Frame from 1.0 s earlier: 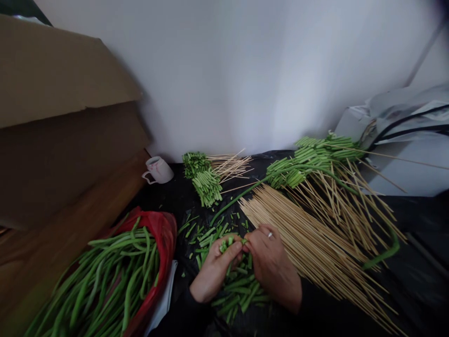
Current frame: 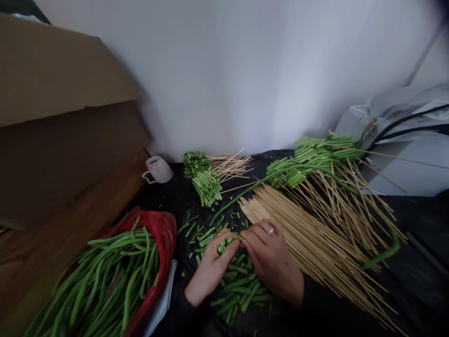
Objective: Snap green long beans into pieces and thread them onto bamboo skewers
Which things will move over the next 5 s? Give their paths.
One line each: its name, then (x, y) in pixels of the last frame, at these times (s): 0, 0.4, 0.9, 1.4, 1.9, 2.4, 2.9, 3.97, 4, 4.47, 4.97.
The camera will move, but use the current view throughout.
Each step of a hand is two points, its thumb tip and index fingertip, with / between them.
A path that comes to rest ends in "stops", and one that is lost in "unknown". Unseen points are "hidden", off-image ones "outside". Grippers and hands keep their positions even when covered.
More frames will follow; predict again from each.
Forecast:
handful of snapped bean pieces: (224, 246) (220, 245) (197, 230) (218, 244) (220, 250) (234, 261) (225, 253) (227, 257) (220, 249) (209, 236) hidden
short green bean piece: (239, 238) (241, 237) (246, 230) (242, 238) (247, 255) (261, 226) (251, 234) (270, 213) (265, 216) hidden hidden
left hand: (240, 241)/(241, 249) (238, 240)/(240, 238) (199, 216)/(199, 219) (240, 240)/(236, 238) (239, 245)/(239, 253) (249, 266)/(253, 267) (245, 250)/(246, 247) (237, 257)/(240, 258) (235, 249)/(237, 251) (227, 233)/(229, 232) (238, 238)/(239, 234)
right hand: (246, 241)/(242, 243) (248, 240)/(242, 241) (245, 237)/(244, 238) (241, 243)/(240, 244) (241, 243)/(242, 248) (262, 213)/(263, 220) (256, 219)/(256, 223) (264, 214)/(263, 209) (261, 216)/(260, 211) (245, 237)/(238, 232) (255, 248)/(244, 242)

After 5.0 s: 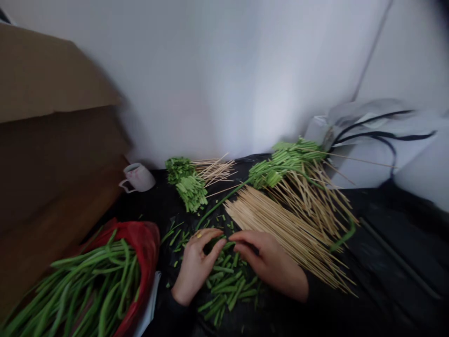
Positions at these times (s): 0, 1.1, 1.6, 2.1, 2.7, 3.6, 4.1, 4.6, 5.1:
black smartphone: (401, 243) hidden hidden (240, 229) (228, 244) stops

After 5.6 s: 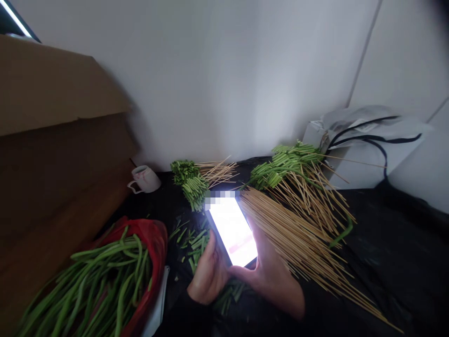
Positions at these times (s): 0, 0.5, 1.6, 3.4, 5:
black smartphone: (233, 232) (232, 231) hidden (391, 228) (391, 228)
whole green long bean: (299, 174) (299, 174) (299, 174) (299, 174) (281, 168)
left hand: (214, 230)/(237, 218) (216, 231)/(235, 218) (225, 234)/(237, 226) (197, 223)/(197, 225) (230, 239)/(228, 235)
right hand: (232, 265)/(246, 215) (237, 255)/(247, 215) unknown

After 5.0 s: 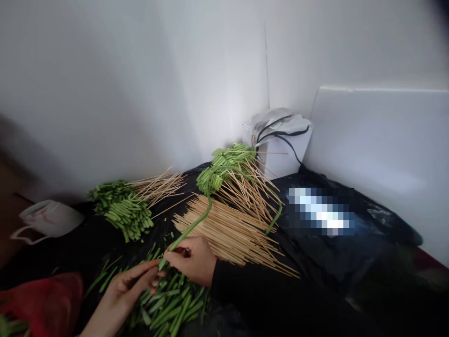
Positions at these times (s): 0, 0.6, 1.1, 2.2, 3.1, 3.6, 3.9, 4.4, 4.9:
whole green long bean: (219, 173) (220, 171) (221, 173) (226, 177) (227, 175) (225, 175) (225, 175) (227, 177) (228, 179)
left hand: (160, 271)/(165, 264) (152, 273)/(152, 268) (169, 275)/(160, 282) (148, 272)/(170, 289) (139, 263)/(149, 265) (161, 273)/(165, 279) (160, 281)/(161, 290) (169, 279)/(170, 283) (147, 266)/(156, 270)
right hand: (166, 257)/(165, 262) (160, 270)/(165, 279) (166, 259)/(171, 265) (168, 252)/(179, 254) (168, 257)/(176, 257) (163, 267)/(173, 265) (169, 252)/(176, 253) (167, 255)/(178, 255) (168, 255)/(179, 257)

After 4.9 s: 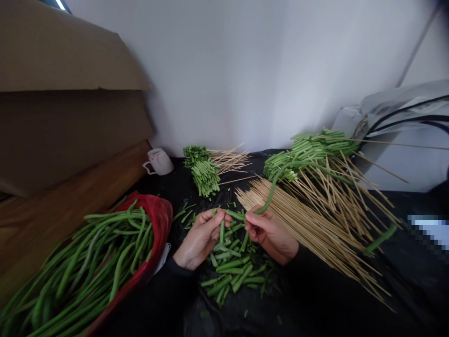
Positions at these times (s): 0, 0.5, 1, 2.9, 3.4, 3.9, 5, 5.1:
whole green long bean: (312, 165) (315, 167) (314, 168) (326, 189) (327, 190) (327, 191) (329, 200) (329, 202)
handful of snapped bean pieces: (221, 227) (212, 222) (221, 229) (215, 214) hidden hidden (217, 234) (217, 231)
left hand: (228, 214)/(231, 221) (219, 204)/(223, 218) (240, 231)/(239, 245) (226, 207)/(221, 210) unknown
right hand: (247, 213)/(251, 221) (242, 219)/(243, 223) (248, 213)/(248, 216) (239, 215)/(236, 215) (239, 219)/(238, 220) (249, 208)/(246, 211) (249, 211)/(254, 218) (247, 213)/(251, 220)

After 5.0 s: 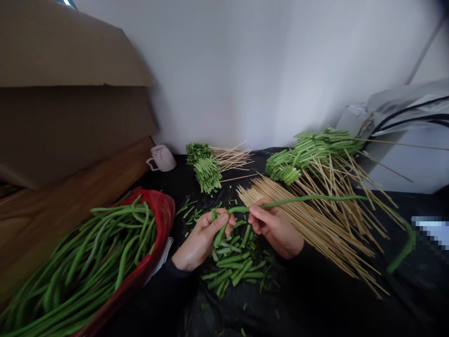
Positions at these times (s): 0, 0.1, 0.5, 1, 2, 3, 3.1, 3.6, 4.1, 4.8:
whole green long bean: (330, 198) (330, 200) (332, 204) (335, 212) (338, 205) (348, 208) (347, 209) (341, 209) (341, 209) (335, 206)
handful of snapped bean pieces: (218, 229) (218, 226) (218, 224) (212, 219) (224, 229) (228, 230) (227, 230) (203, 212) (212, 218) hidden
left hand: (232, 215)/(236, 226) (230, 211)/(231, 220) (229, 209)/(229, 215) (218, 200)/(222, 213) (244, 236)/(236, 236) (238, 213)/(236, 224) (237, 211)/(233, 223) (208, 196)/(209, 203) (230, 214)/(230, 212) (234, 223)/(233, 213)
right hand: (250, 207)/(254, 215) (247, 209)/(252, 216) (242, 213)/(244, 218) (235, 226)/(237, 229) (237, 221)/(243, 226) (238, 214)/(243, 219) (237, 216)/(241, 219) (237, 219)/(238, 220) (242, 216)/(243, 221) (248, 208)/(247, 211)

